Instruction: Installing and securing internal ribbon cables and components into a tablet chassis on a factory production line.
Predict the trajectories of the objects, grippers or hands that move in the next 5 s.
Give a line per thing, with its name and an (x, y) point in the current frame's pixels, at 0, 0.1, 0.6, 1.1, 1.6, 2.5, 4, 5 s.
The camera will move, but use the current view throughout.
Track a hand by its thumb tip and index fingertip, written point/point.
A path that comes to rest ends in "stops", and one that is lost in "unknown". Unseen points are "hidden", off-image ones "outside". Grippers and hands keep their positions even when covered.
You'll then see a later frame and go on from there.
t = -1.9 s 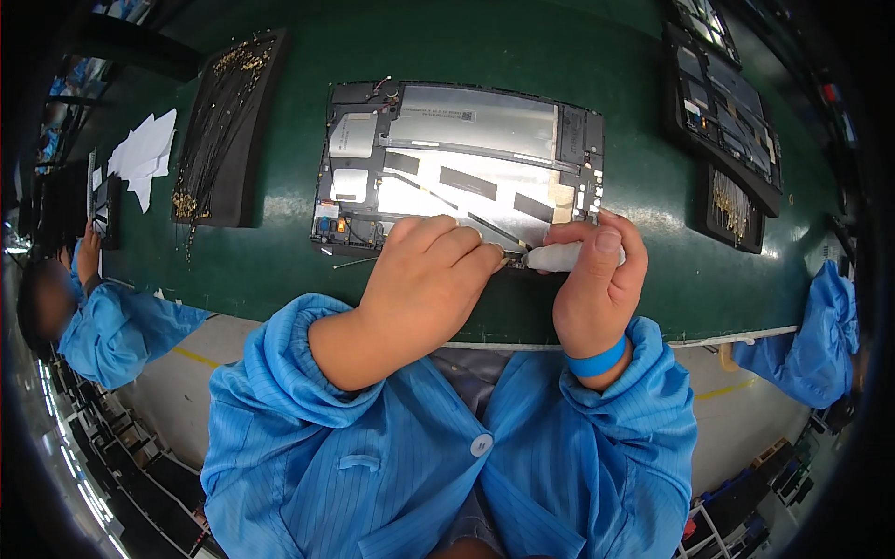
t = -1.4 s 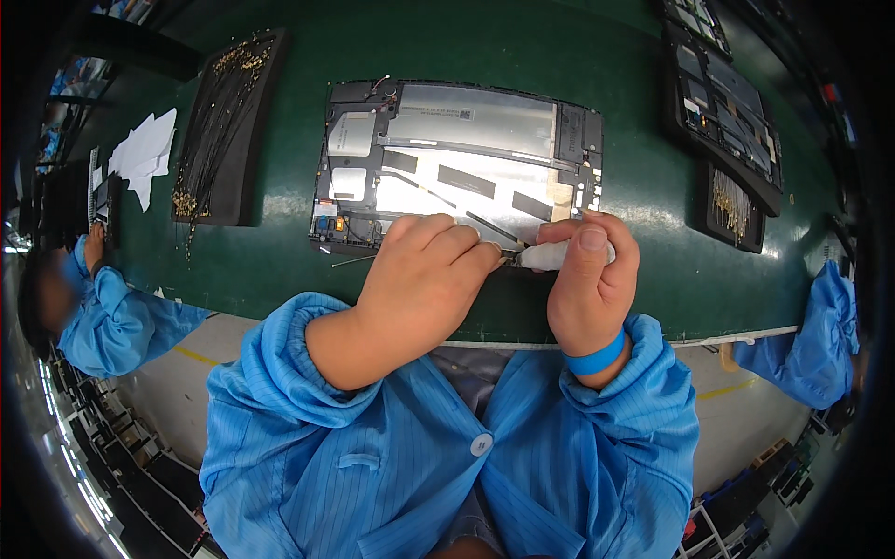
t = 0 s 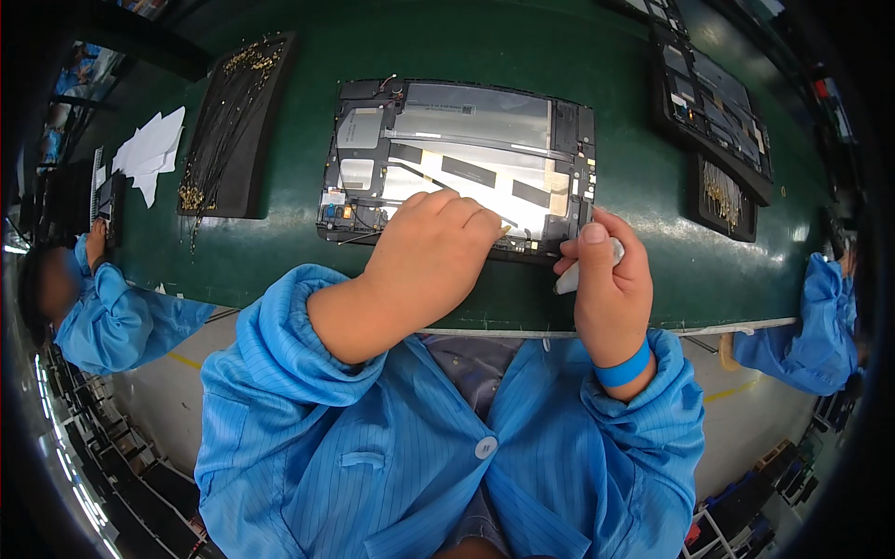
open tablet chassis on foam pad: (461, 165) (460, 165) (458, 162) (458, 162) (458, 162) (456, 165) outside outside
open tablet chassis on foam pad: (653, 10) (653, 10) (653, 10) hidden hidden hidden outside (444, 40)
white wrapped pressing tool: (582, 270) (578, 271) (550, 278) (520, 271) (508, 267) (620, 264) (533, 23) (482, 236)
left hand: (486, 239)/(487, 228) (486, 239)/(487, 228) (477, 240)/(482, 229) (465, 251)/(474, 235) (454, 250)/(465, 234) (353, 218)/(340, 194) (358, 156)/(333, 143) (371, 151)/(383, 137)
right hand: (587, 233)/(584, 215) (580, 234)/(580, 216) (532, 263)/(539, 243) (511, 259)/(518, 247) (504, 260)/(506, 245) (597, 245)/(597, 239) outside (486, 148)/(458, 167)

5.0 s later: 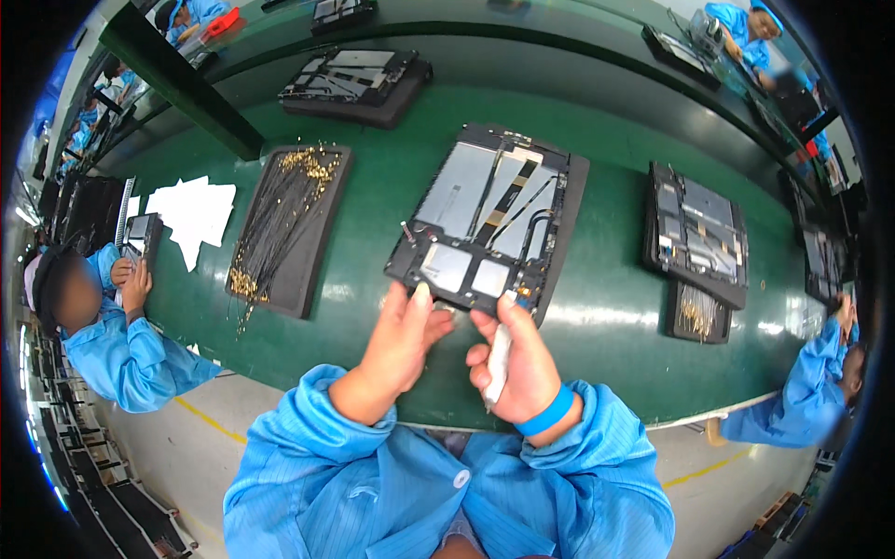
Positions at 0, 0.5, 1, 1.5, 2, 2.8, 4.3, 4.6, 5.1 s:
open tablet chassis on foam pad: (489, 221) (500, 322) (502, 293) stops
white wrapped pressing tool: (498, 363) (499, 403) (500, 434) (504, 395) (518, 399) (511, 337) (502, 314) (501, 316) (502, 321)
thin black antenna cable: hidden hidden hidden (418, 290) (443, 342) (369, 343) (383, 375) (386, 302) (423, 348)
left hand: (417, 287)/(424, 269) (407, 257)/(397, 243) (281, 219)/(279, 230) (388, 299)/(386, 290) (419, 356)/(420, 343) (452, 350)/(458, 338) (440, 332)/(460, 359) (398, 306)/(410, 310) (427, 361)/(429, 349)
right hand: (508, 299)/(483, 306) (449, 432)/(443, 418) (456, 413)/(446, 405) (479, 354)/(463, 350) (499, 351)/(488, 352) (536, 317)/(535, 291) (515, 280)/(511, 264) (514, 282)/(510, 265) (519, 287)/(515, 265)

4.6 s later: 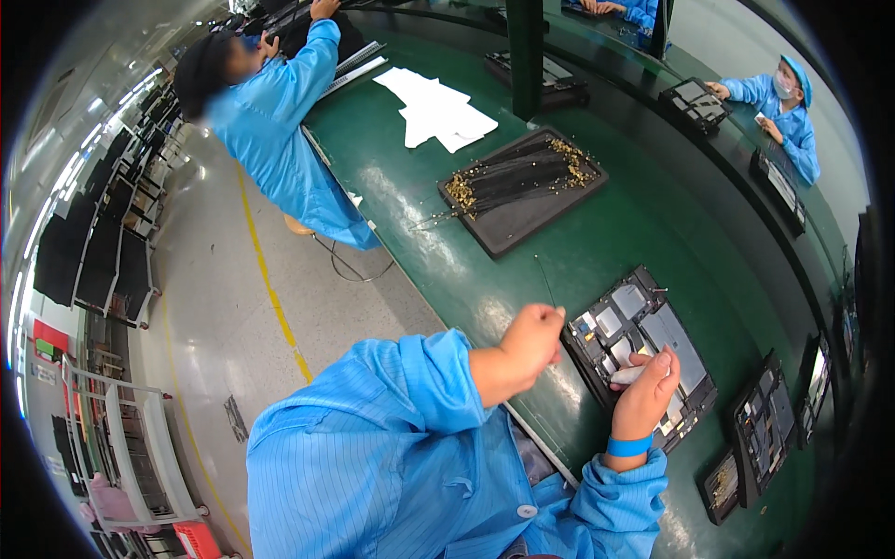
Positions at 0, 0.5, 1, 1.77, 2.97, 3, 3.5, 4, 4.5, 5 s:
white wrapped pressing tool: (631, 375) (629, 378) (621, 379) hidden hidden hidden hidden (625, 490) (610, 495) (659, 450)
thin black antenna cable: (554, 302) (558, 355) (568, 375) (573, 381) (617, 312) stops
thin gray antenna cable: hidden hidden hidden hidden hidden hidden hidden (588, 407) (610, 425) (608, 378)
left hand: (566, 311)/(563, 322) (561, 365)/(558, 360) (570, 381)/(569, 382) (578, 372)/(571, 384) (586, 359)/(574, 381) (586, 360)/(575, 381) (585, 363)/(575, 382) (578, 473)/(612, 458) (598, 445)/(621, 443) (609, 419)/(625, 416)
right hand: (663, 355)/(660, 345) (664, 361)/(663, 348) (647, 341)/(643, 332) (609, 331)/(613, 323) (722, 496)/(729, 492) (721, 496)/(727, 493) (710, 511)/(715, 506) (603, 482)/(629, 449) (625, 463)/(637, 444) (693, 454)/(699, 435)

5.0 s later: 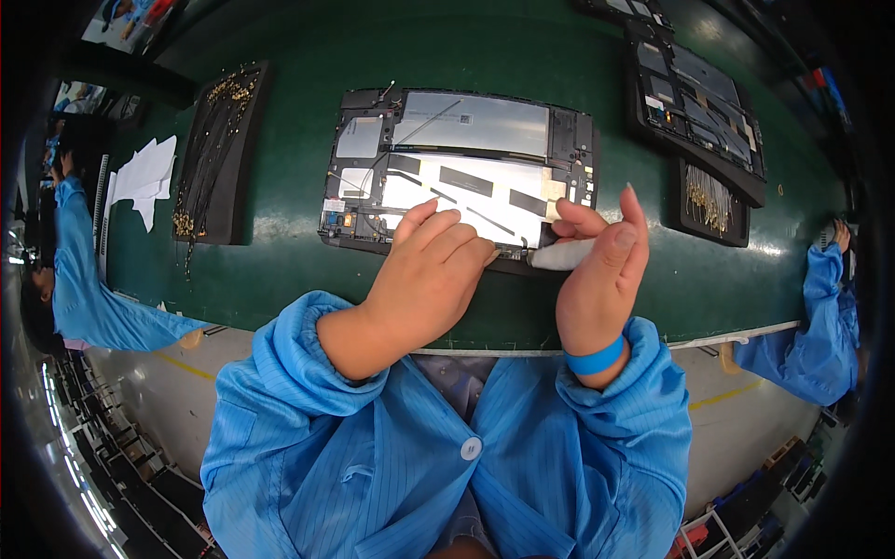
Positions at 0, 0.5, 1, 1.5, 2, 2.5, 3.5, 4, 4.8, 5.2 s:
open tablet chassis on foam pad: (461, 175) (461, 175) (461, 175) (430, 161) (205, 22) stops
open tablet chassis on foam pad: (632, 8) (632, 8) (632, 8) (632, 8) outside outside (462, 259) (488, 178) stops
white wrapped pressing tool: (566, 254) (546, 255) (549, 249) (573, 307) (518, 43) (548, 23) (456, 212) (396, 344) (435, 344) (452, 343)
left hand: (478, 264)/(488, 249) (472, 267)/(486, 255) (477, 265)/(489, 247) (302, 165)/(307, 163) (298, 166)/(305, 169) (311, 169)/(311, 173) (342, 237)/(377, 205) (330, 101)/(329, 97) (209, 148)/(211, 162) (300, 222)/(300, 203)
right hand: (616, 228)/(612, 189) (573, 247)/(577, 207) (507, 232)/(513, 211) (554, 229)/(544, 264) outside/(529, 8) outside (380, 391)/(379, 367) (373, 359)/(384, 346) (376, 319)/(379, 318) (456, 207)/(494, 143)

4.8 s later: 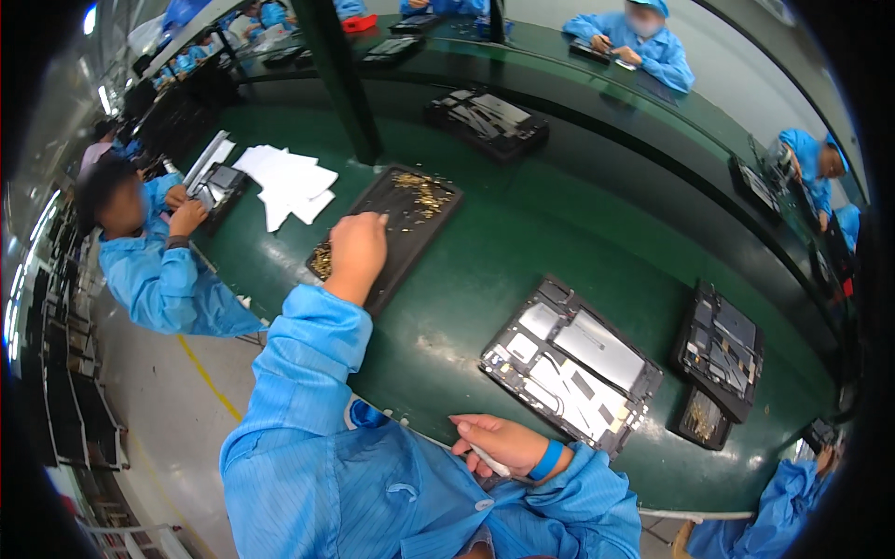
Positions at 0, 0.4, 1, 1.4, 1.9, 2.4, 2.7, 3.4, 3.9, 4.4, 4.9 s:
white wrapped pressing tool: (489, 460) (507, 463) (532, 467) (551, 470) (563, 405) (553, 403) (553, 407) (570, 393) (612, 432) (645, 462) (670, 485)
thin black antenna cable: hidden (498, 335) (490, 407) (462, 391) (446, 371) (448, 370) (450, 368) (478, 407) (480, 372) (503, 330) (503, 330)
left hand: (382, 219)/(374, 230) (470, 345)/(480, 335) (470, 407)/(482, 394) (505, 426)/(524, 419) (507, 402)/(521, 392) (502, 403)/(519, 391) (507, 402)/(520, 386) (488, 426)/(485, 422) (492, 390)/(488, 401) (487, 372)/(489, 386) (489, 391)/(489, 393)
right hand: (462, 427)/(449, 425) (572, 384)/(599, 352) (532, 442)/(529, 448) (556, 424)/(545, 428) (587, 401)/(593, 378) (558, 398)/(563, 387) (542, 386)/(545, 380) (610, 370)/(596, 355) (521, 350)/(518, 353) (704, 443)/(705, 448) (696, 449)/(682, 452)

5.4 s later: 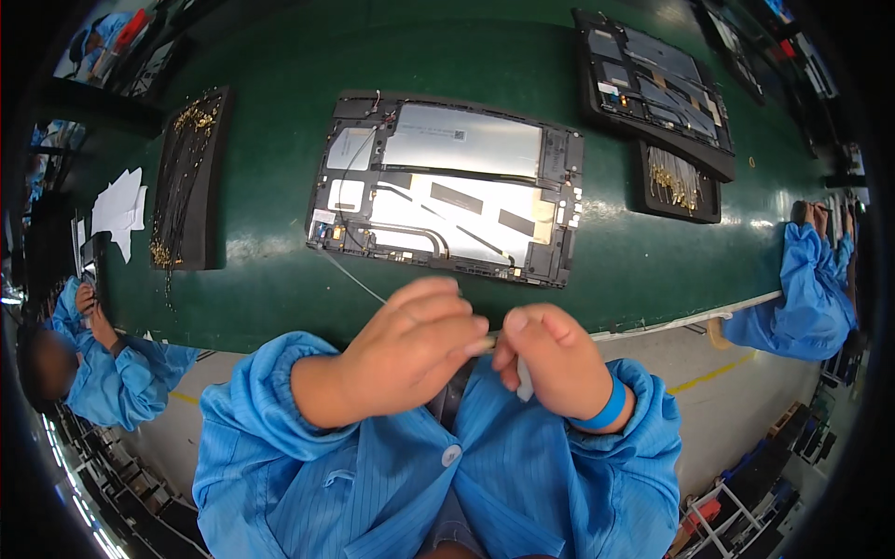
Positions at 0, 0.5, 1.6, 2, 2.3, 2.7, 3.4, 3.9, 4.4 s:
open tablet chassis on foam pad: (447, 189) (447, 189) (453, 189) (395, 110) (276, 21) stops
open tablet chassis on foam pad: (657, 91) (657, 91) (657, 91) (657, 91) (657, 91) (658, 92) (395, 156) (404, 172) (404, 172)
white wrapped pressing tool: (524, 377) (550, 270) (587, 314) (509, 169) (489, 139) hidden hidden hidden hidden
right hand: (514, 312)/(499, 347) (595, 246)/(586, 216) (582, 236)/(581, 232) (476, 83)/(472, 123) (452, 41)/(463, 48) (583, 286)/(584, 261) (481, 337)/(471, 316) (417, 296)/(418, 276) (415, 250)/(419, 233)

